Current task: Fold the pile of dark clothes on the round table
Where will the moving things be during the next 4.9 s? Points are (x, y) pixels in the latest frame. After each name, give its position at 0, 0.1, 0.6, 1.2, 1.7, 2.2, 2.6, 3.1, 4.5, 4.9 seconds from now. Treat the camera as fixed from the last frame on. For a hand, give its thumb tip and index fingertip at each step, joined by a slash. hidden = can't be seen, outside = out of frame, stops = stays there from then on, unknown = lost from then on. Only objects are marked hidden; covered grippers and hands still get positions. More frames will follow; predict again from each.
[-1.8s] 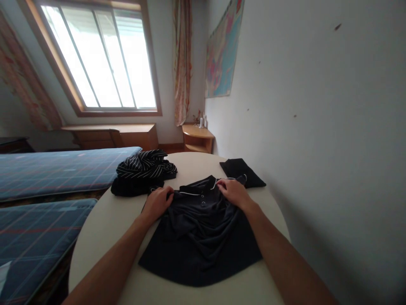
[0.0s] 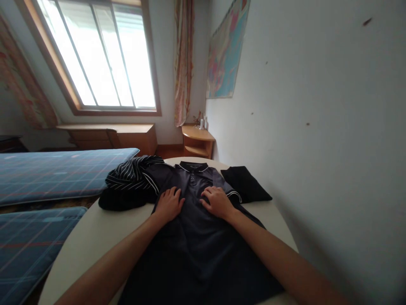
dark navy polo shirt with white trim: (197, 222) (196, 225) (189, 224) (189, 229) (194, 230) (193, 231) (192, 230) (188, 229) (198, 242) (195, 233)
left hand: (183, 199)/(182, 191) (177, 200)/(176, 194) (159, 211)/(157, 199) (160, 202)/(160, 193) (149, 196)/(149, 182) (155, 205)/(149, 190) (151, 205)/(150, 198) (158, 207)/(158, 201) (192, 230)/(197, 215) (184, 186)/(187, 181)
right hand: (202, 199)/(202, 195) (203, 205)/(202, 200) (193, 224)/(197, 212) (189, 243)/(183, 230) outside outside outside/(149, 286) (201, 240)/(202, 214) (226, 217)/(223, 203) (231, 182)/(230, 184)

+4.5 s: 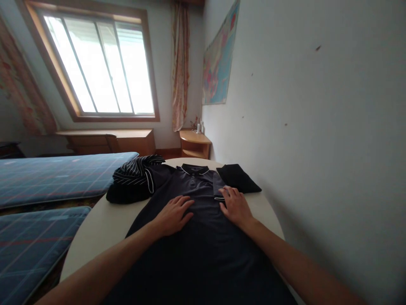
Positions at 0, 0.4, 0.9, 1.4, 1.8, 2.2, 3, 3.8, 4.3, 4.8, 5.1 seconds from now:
dark navy polo shirt with white trim: (197, 225) (194, 220) (196, 214) (197, 211) (196, 208) (198, 210) (197, 214) (195, 212) stops
left hand: (191, 213)/(195, 202) (184, 180)/(186, 176) (182, 167)/(183, 162) (182, 165)/(183, 165) (187, 164)/(186, 161) (205, 192)/(207, 183) (203, 203)/(205, 193) (203, 191)/(202, 182) (203, 191)/(202, 182) unknown
right hand: (221, 203)/(218, 192) (224, 175)/(224, 177) (237, 158)/(238, 159) (240, 162)/(241, 161) (232, 163)/(234, 157) (208, 196)/(207, 187) (210, 203)/(210, 196) (229, 170)/(231, 173) (221, 173)/(221, 172) stops

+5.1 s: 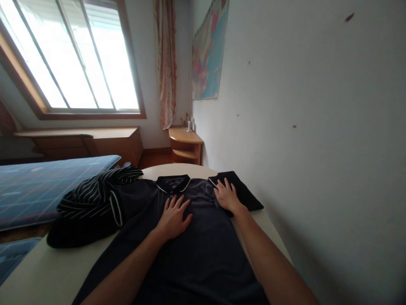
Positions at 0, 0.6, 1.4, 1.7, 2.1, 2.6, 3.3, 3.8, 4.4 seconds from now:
dark navy polo shirt with white trim: (181, 243) (180, 244) (181, 244) (181, 244) (181, 244) (180, 243) (177, 240) (180, 246) (180, 252)
left hand: (191, 215)/(190, 200) (191, 214)/(190, 200) (191, 214)/(192, 200) (184, 209)/(185, 194) (182, 208)/(185, 195) (184, 209)/(186, 196) (187, 210)/(187, 196) (188, 210)/(189, 197) (167, 205)/(171, 199)
right hand: (215, 188)/(215, 187) (220, 186)/(219, 186) (214, 179)/(215, 179) (199, 195)/(200, 191) (195, 203)/(194, 200) (190, 195)/(195, 191) (189, 182)/(191, 179) (211, 204)/(208, 200) (202, 231)/(204, 212)

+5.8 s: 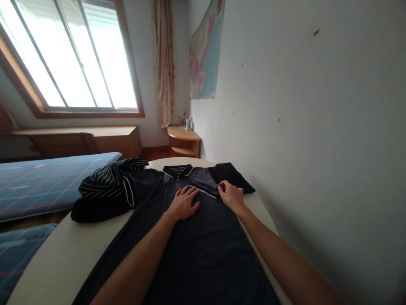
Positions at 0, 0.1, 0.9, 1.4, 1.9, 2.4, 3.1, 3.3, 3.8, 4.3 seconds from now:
dark navy polo shirt with white trim: (184, 229) (184, 228) (184, 229) (178, 229) (177, 231) (178, 235) (175, 236) (174, 235) (177, 222) (177, 226)
left hand: (199, 203)/(200, 190) (199, 204)/(200, 191) (199, 204)/(200, 191) (188, 187)/(189, 183) (192, 194)/(191, 189) (187, 189)/(186, 187) (184, 198)/(187, 191) (188, 205)/(189, 194) (190, 192)/(190, 184) (194, 217)/(199, 209)
right hand: (219, 187)/(220, 185) (220, 187)/(220, 186) (219, 186)/(218, 182) (196, 195)/(191, 187) (202, 222)/(201, 212) (193, 239)/(190, 214) (187, 241)/(187, 224) (188, 236)/(192, 216) (203, 222)/(207, 224) (208, 254)/(197, 259)

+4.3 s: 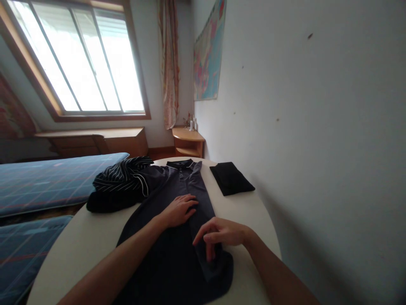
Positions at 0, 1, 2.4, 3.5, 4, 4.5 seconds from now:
dark navy polo shirt with white trim: (178, 217) (170, 224) (170, 224) (175, 233) (179, 233) (177, 226)
left hand: (194, 210)/(199, 204) (221, 270)/(229, 260) (212, 297)/(221, 288) outside/(223, 284) (197, 237)/(204, 230) (195, 238)/(204, 222)
right hand: (203, 239)/(195, 245) (200, 203)/(199, 205) (202, 211)/(198, 208) (195, 219)/(190, 215) (195, 207)/(191, 207) (194, 190)/(192, 190)

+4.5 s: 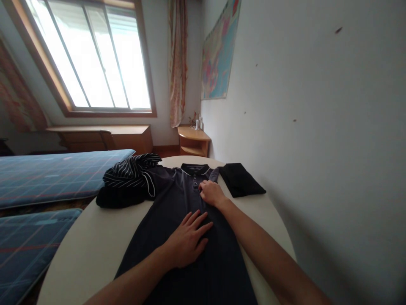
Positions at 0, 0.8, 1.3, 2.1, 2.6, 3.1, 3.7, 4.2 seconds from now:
dark navy polo shirt with white trim: (187, 227) (188, 221) (188, 214) (187, 212) stops
right hand: (203, 191)/(200, 190) (217, 171)/(213, 169) (218, 163)/(215, 164) (204, 163)/(205, 163) (200, 172)/(206, 167) (213, 169)/(212, 165) (212, 161)/(209, 162) (210, 163)/(208, 162)

